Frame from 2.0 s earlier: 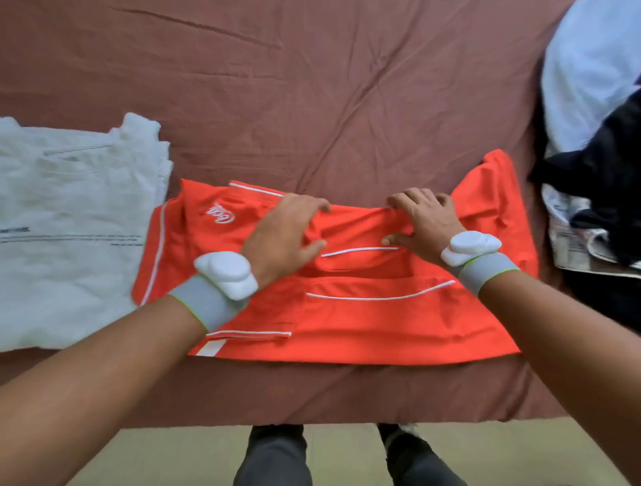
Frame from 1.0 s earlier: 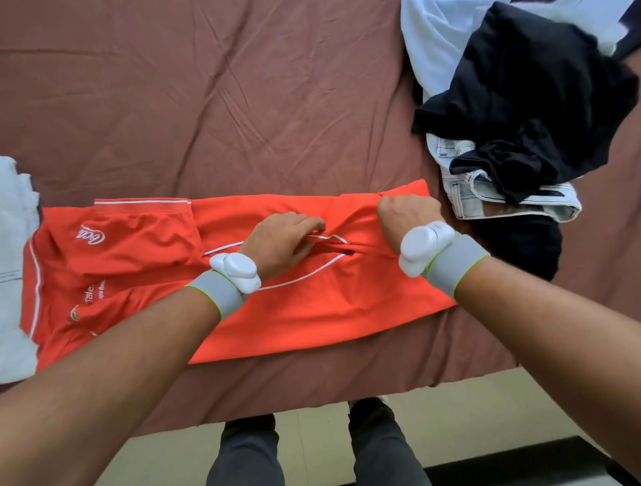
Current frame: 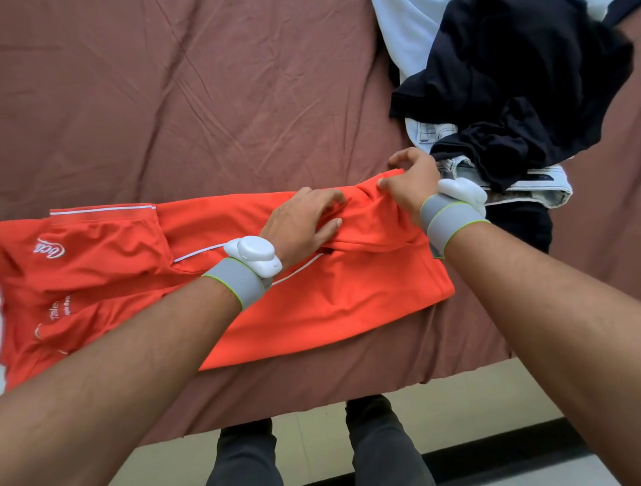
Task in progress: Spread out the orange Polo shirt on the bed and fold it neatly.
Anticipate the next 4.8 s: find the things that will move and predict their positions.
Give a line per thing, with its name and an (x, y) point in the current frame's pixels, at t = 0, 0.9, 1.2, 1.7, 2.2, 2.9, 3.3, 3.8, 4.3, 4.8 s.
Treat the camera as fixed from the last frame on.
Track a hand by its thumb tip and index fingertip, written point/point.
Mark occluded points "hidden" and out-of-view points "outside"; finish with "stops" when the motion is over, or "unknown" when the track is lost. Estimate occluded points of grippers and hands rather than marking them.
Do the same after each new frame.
orange polo shirt: (220, 276) (222, 273) (221, 276) (228, 275) (242, 271) (196, 285) (191, 286) (192, 280) (198, 278) (175, 285)
left hand: (337, 220)/(340, 201) (312, 216)/(317, 196) (292, 227)/(287, 211) (277, 246)/(280, 228) (122, 223)/(122, 209) (6, 205)/(3, 216) (27, 220)/(24, 218) (29, 259)/(30, 262) (47, 277)/(18, 267) (6, 239)/outside
right hand: (381, 180)/(385, 163) (428, 148)/(418, 128) (352, 231)/(354, 205) (369, 237)/(360, 237) (235, 230)/(230, 219) (141, 207)/(126, 192) (135, 193)/(131, 195) (143, 232)/(150, 212) (123, 269)/(111, 227) (41, 339)/(49, 271)

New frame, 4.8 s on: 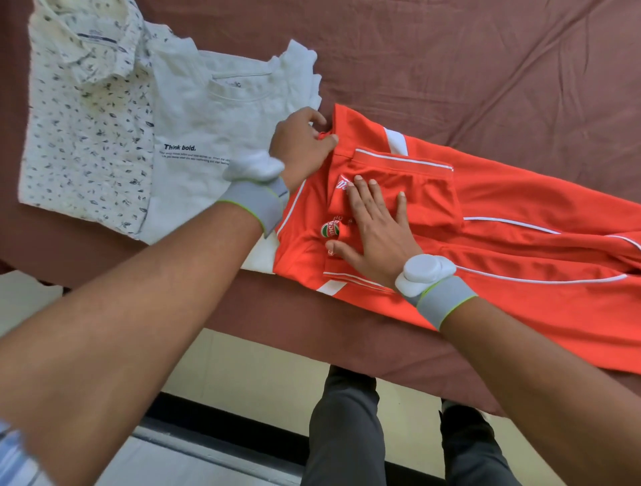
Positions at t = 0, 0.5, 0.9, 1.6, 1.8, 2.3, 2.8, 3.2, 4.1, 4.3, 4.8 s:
orange polo shirt: (486, 251) (485, 250) (492, 253) (507, 247) (495, 246) (480, 245) (508, 253) (515, 254) (530, 259) (530, 260) (501, 252)
left hand: (337, 137)/(323, 126) (348, 108)/(340, 106) (359, 248)/(359, 230) (346, 208)/(344, 185) (425, 246)/(434, 212) (629, 296)/(625, 266) outside outside outside outside (624, 264)/(631, 244)
right hand: (329, 240)/(352, 182) (339, 251)/(355, 194) (412, 269)/(426, 248) (459, 243)/(470, 227) (497, 269)/(513, 245) outside outside outside outside outside outside

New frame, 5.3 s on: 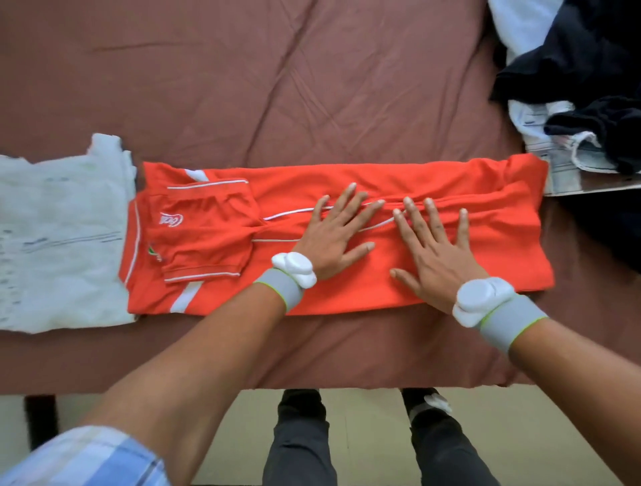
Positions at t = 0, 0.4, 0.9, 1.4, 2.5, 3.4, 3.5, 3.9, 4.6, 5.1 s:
orange polo shirt: (335, 235) (335, 235) (305, 239) (317, 232) (429, 243) (440, 236) (440, 236) (431, 232) (382, 244) (384, 247)
left hand: (362, 246)/(366, 205) (190, 207)/(182, 170) (171, 196)/(175, 180) (181, 175)/(205, 159) (506, 168)/(516, 167) (413, 192)/(427, 150) (385, 182)/(393, 143) (354, 190)/(354, 183) (372, 183)/(366, 181) (384, 171)/(382, 171)
right hand: (389, 271)/(394, 214) (215, 332)/(213, 257) (173, 312)/(154, 262) (188, 269)/(182, 239) (493, 280)/(523, 274) (378, 241)/(442, 218) (320, 250)/(391, 214) (328, 257)/(344, 211) (303, 276)/(312, 261) (397, 269)/(428, 259)

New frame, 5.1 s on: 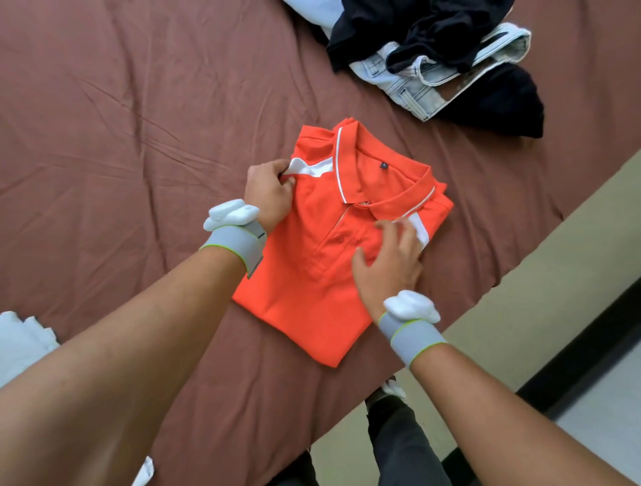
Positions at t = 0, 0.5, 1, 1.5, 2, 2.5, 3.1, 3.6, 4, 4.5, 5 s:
orange polo shirt: (335, 240) (331, 240) (291, 249) (157, 336) outside (4, 443) (4, 472) (34, 453) (23, 464) (26, 453) (43, 440)
left hand: (292, 179)/(291, 180) (329, 180)/(322, 167) (273, 219)/(255, 172) (124, 345)/(79, 315) outside outside outside outside outside outside outside
right hand: (358, 252)/(376, 227) (380, 212)/(402, 201) (321, 215)/(322, 187) (160, 313)/(107, 289) outside (36, 436)/(54, 374) (47, 474)/outside outside outside outside (5, 389)/(7, 339)

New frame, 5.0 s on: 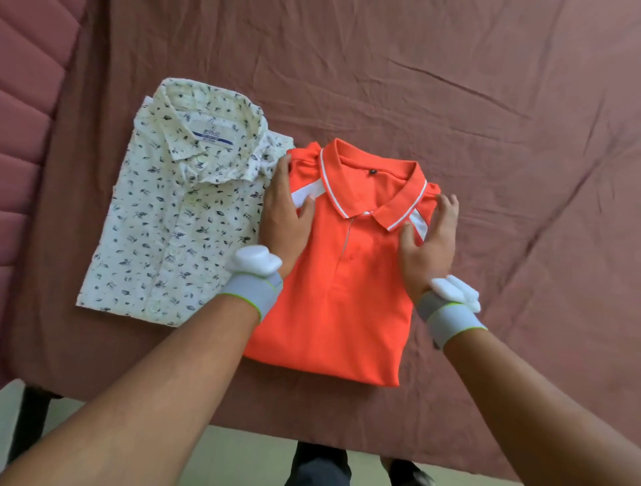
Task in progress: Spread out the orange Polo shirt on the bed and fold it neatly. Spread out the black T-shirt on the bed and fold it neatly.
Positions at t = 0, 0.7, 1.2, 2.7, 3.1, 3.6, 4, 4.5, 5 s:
orange polo shirt: (343, 266) (344, 247) stops
black printed T-shirt: outside outside outside outside outside outside outside (604, 267) (597, 268)
left hand: (308, 197)/(291, 160) (428, 255)/(421, 219) outside outside (547, 263)/(529, 264) outside outside (520, 307)/(524, 274) (559, 267)/(548, 254)
right hand: (408, 225)/(436, 196) (426, 266)/(448, 227) outside outside outside outside/(620, 269) outside (606, 357)/(599, 331) outside

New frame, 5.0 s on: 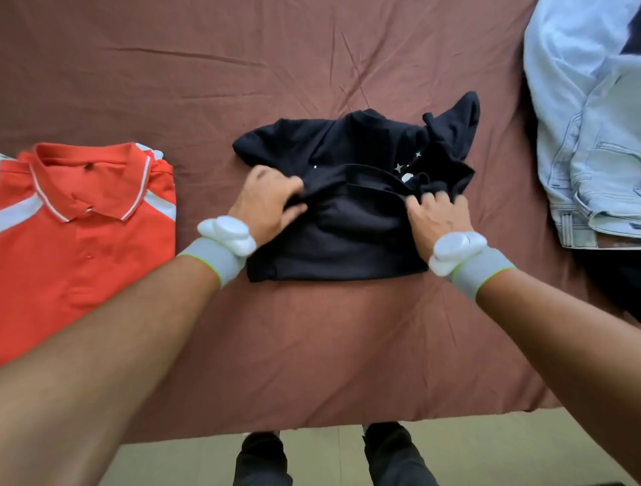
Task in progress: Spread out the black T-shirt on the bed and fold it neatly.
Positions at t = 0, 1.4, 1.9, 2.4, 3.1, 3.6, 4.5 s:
black printed T-shirt: (356, 195) (338, 264) (350, 270) (360, 180) (387, 178) (380, 181) (368, 241)
left hand: (307, 205)/(297, 196) (229, 280)/(215, 261) (378, 177)/(380, 161) (360, 219)/(352, 167) (370, 267)/(372, 235) (289, 264)/(296, 258) (219, 298)/(223, 272)
right hand: (425, 226)/(417, 210) (340, 326)/(350, 319) (453, 212)/(448, 200) (405, 229)/(394, 198) (536, 209)/(531, 202) (407, 288)/(396, 272) (454, 300)/(445, 273)

